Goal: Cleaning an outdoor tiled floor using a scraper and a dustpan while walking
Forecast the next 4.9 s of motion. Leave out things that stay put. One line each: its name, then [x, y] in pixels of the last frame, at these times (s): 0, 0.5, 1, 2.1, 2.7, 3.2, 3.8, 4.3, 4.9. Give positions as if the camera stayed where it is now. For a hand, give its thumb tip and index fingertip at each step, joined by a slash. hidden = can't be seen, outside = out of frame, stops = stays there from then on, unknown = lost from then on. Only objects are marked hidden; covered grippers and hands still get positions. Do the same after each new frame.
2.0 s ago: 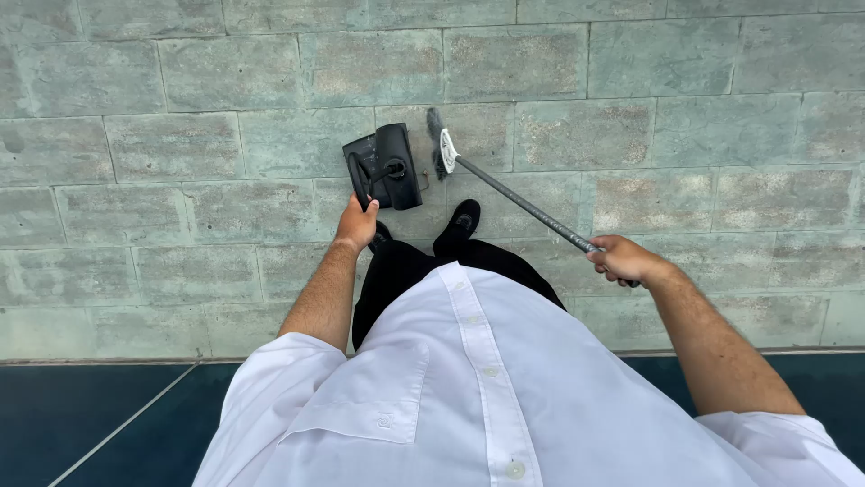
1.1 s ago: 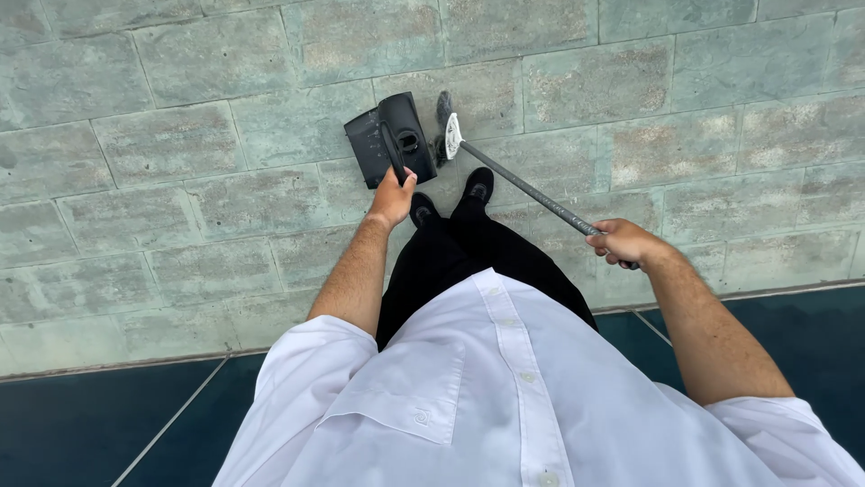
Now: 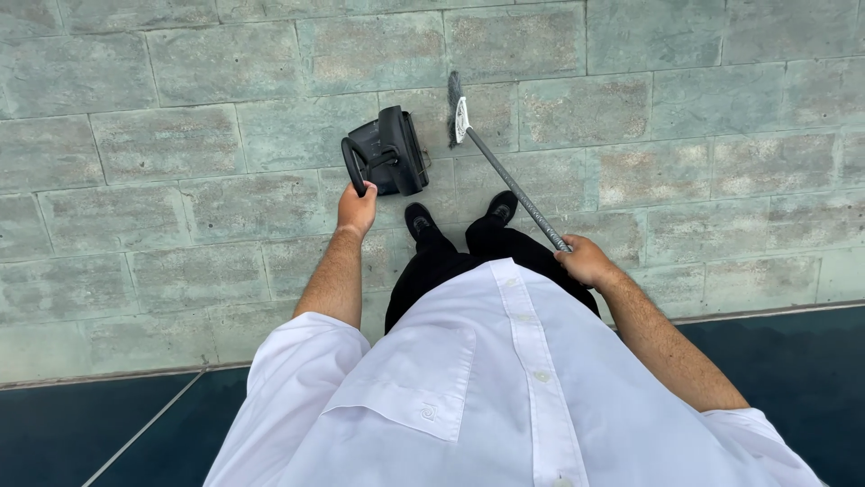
black long-handled dustpan: [388, 153] [430, 163] [492, 193] [516, 199] [513, 196] [492, 196] [477, 199] stops
gray and white broom: [461, 118] [554, 144] [679, 130] [569, 197] [621, 172] [557, 186] [500, 162] [542, 228] [542, 202]
left hand: [377, 186]/[374, 187] [409, 205]/[416, 221] [505, 223]/[482, 229] [517, 219]/[491, 224] [488, 225]/[468, 234] [468, 215]/[461, 223] [434, 216]/[434, 227] [446, 225]/[439, 231] [447, 228]/[440, 233]
right hand: [554, 257]/[558, 245] [638, 254]/[633, 251] [765, 265]/[756, 256] [653, 271]/[647, 267] [708, 267]/[706, 264] [671, 283]/[668, 274] [589, 273]/[588, 263] [616, 311]/[615, 306] [647, 316]/[643, 307]

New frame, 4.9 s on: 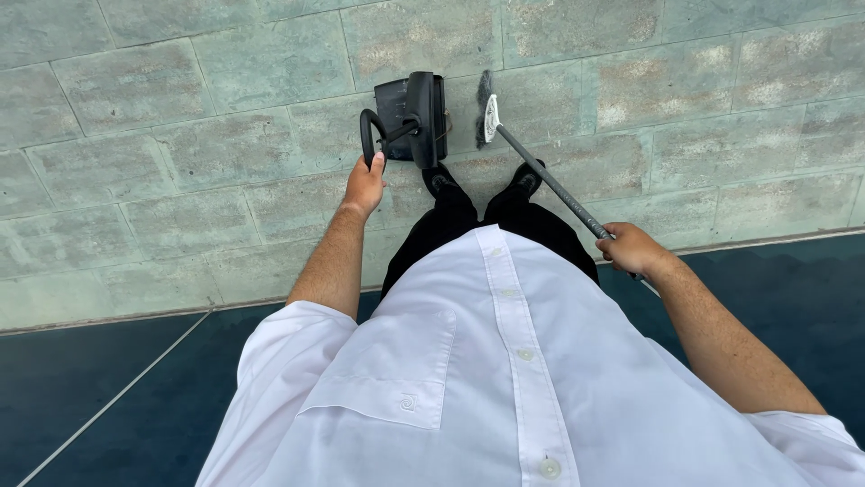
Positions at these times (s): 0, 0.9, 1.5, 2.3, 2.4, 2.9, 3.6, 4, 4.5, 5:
black long-handled dustpan: [409, 119] [413, 116] [407, 118] [415, 118] [420, 116] [463, 77] [539, 3] [534, 9] [515, 17] [491, 21]
gray and white broom: [491, 116] [556, 106] [503, 119] [520, 80] [555, 64] outside outside outside outside outside
left hand: [379, 152]/[378, 159] [379, 154]/[378, 160] [379, 153]/[381, 163] [383, 150]/[382, 160] [382, 148]/[381, 160] [447, 96]/[444, 111] [525, 38]/[519, 51] [492, 51]/[490, 66] [471, 64]/[470, 81] [432, 66]/[431, 87]
right hand: [602, 241]/[604, 232] [605, 220]/[611, 217] [614, 242]/[618, 232] [605, 213]/[603, 207] [624, 204]/[623, 198] [799, 85]/[795, 87] [738, 67]/[732, 63] [864, 6]/[844, 3] [721, 54]/[712, 51] [765, 33]/[760, 26]

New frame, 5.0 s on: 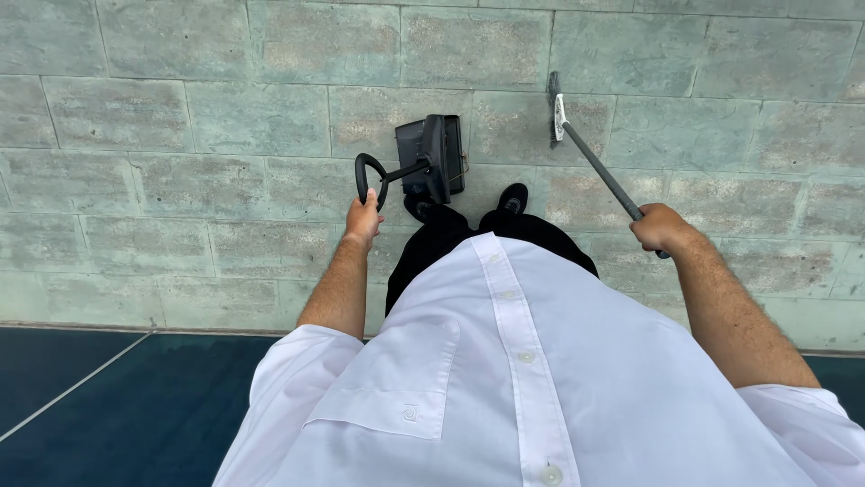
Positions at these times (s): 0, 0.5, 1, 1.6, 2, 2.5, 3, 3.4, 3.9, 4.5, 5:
black long-handled dustpan: [430, 158] [421, 156] [442, 135] [492, 51] [486, 51] [498, 66] [498, 65] [490, 74] [482, 84] [489, 79] [489, 93]
gray and white broom: [558, 116] [457, 162] outside outside outside [526, 27] outside [527, 47] [590, 1] outside [677, 6]
left hand: [372, 189]/[372, 199] [367, 184]/[370, 196] [389, 187]/[393, 199] [504, 91]/[495, 107] [505, 85]/[495, 99] [527, 99]/[515, 112] [518, 101]/[505, 115] [503, 100]/[488, 113] [456, 143]/[451, 156] [472, 133]/[464, 146] [474, 149]/[465, 156]
right hand: [634, 227]/[636, 216] [577, 225]/[576, 216] [737, 82]/[730, 84] [661, 95]/[659, 82] [801, 15]/[778, 16] [663, 67]/[645, 67] [778, 40]/[764, 41] [695, 62]/[675, 64] [695, 88]/[684, 78] [815, 49]/[808, 41] [739, 115]/[743, 112]

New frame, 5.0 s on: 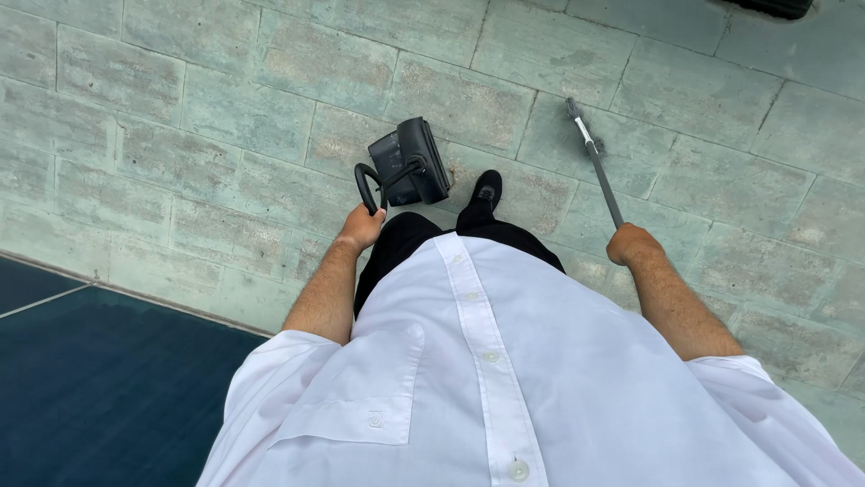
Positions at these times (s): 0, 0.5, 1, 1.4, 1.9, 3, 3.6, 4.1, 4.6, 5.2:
black long-handled dustpan: [409, 162] [406, 188] [418, 202] [418, 206] [409, 202] [398, 208] [408, 208] [418, 206] [463, 210] [565, 229]
gray and white broom: [585, 133] [602, 201] [589, 261] [470, 215] [491, 231] [444, 198] [438, 199] [556, 237] [749, 293] [753, 276]
left hand: [382, 209]/[378, 211] [386, 223]/[383, 227] [401, 235]/[396, 234] [402, 233]/[394, 229] [360, 229]/[358, 230] [378, 232]/[375, 232] [388, 236]/[384, 235] [396, 225]/[391, 228] [455, 249]/[445, 250] [539, 271]/[529, 272]
right hand: [618, 242]/[628, 239] [597, 342]/[605, 343] [562, 340]/[571, 344] [528, 330]/[527, 328] [506, 334]/[515, 332] [505, 331]/[505, 324] [493, 312]/[495, 305] [579, 391]/[580, 382] [727, 394]/[725, 394] [716, 370]/[714, 369]

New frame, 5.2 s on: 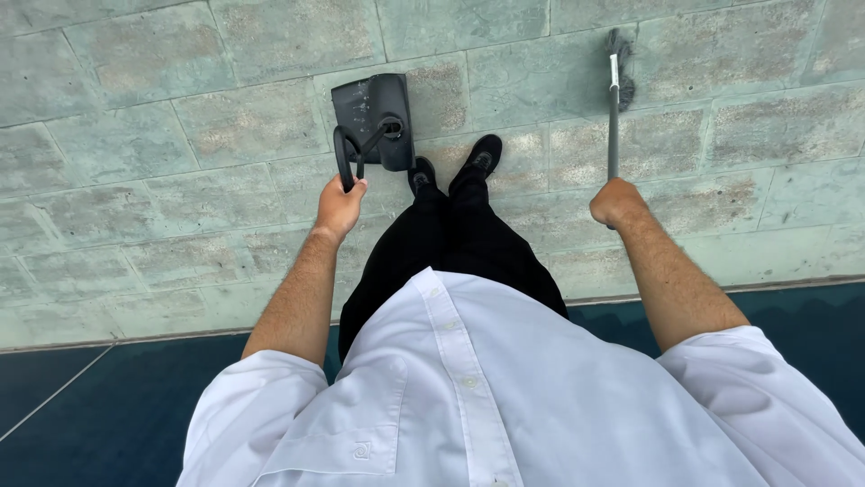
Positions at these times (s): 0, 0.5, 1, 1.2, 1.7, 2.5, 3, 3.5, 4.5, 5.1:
black long-handled dustpan: [373, 122] [358, 135] [354, 136] [353, 139] [381, 125] [503, 21] outside outside outside [550, 40]
gray and white broom: [615, 74] [406, 126] [527, 119] [386, 140] [594, 57] outside outside outside outside outside
left hand: [365, 182]/[361, 187] [367, 174]/[362, 179] [309, 174]/[312, 179] [321, 170]/[325, 176] [355, 146]/[350, 148] [491, 50]/[481, 59] [518, 7]/[504, 22] [458, 56]/[448, 64] [461, 20]/[468, 49] [529, 103]/[532, 116]
right hand: [604, 205]/[611, 204] [513, 252]/[522, 239] [530, 234]/[543, 234] [478, 229]/[484, 221] [662, 198]/[660, 193] outside [750, 117]/[743, 114] [795, 116]/[796, 118] [729, 140]/[727, 136] [851, 120]/[840, 122]

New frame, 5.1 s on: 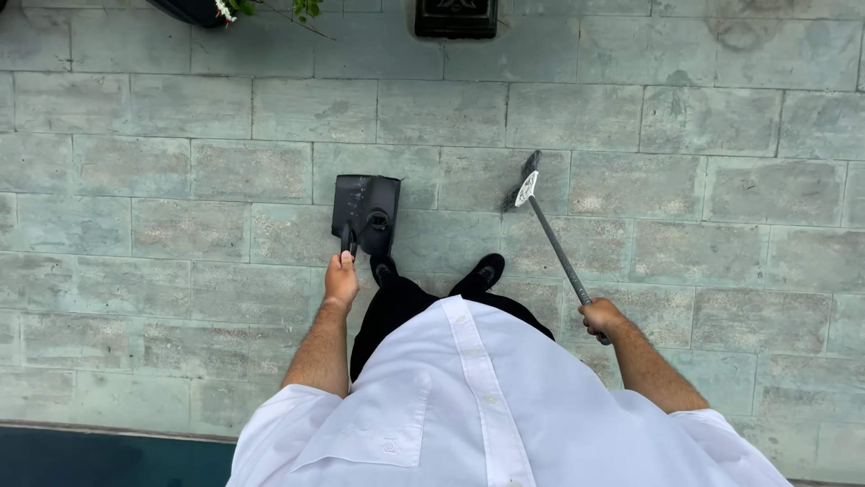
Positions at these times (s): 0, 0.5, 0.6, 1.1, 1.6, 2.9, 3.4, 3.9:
black long-handled dustpan: [365, 212] [371, 259] [369, 266] [366, 281] [411, 269] [568, 273] [546, 270] [560, 273]
gray and white broom: [526, 187] [510, 217] [499, 235] [476, 275] [602, 231] [625, 277] [673, 266] [681, 254]
left hand: [342, 249]/[350, 259] [371, 281]/[372, 286] [370, 292]/[371, 296] [367, 307]/[358, 303] [435, 306]/[422, 307] [553, 298]/[547, 306] [498, 314]/[495, 314] [538, 312]/[531, 311]
right hand: [580, 307]/[583, 309] [559, 327]/[560, 333] [552, 349]/[556, 353] [555, 401]/[559, 396] [659, 370]/[657, 367] [788, 372]/[772, 365] [715, 358]/[712, 354] [808, 367]/[800, 360]

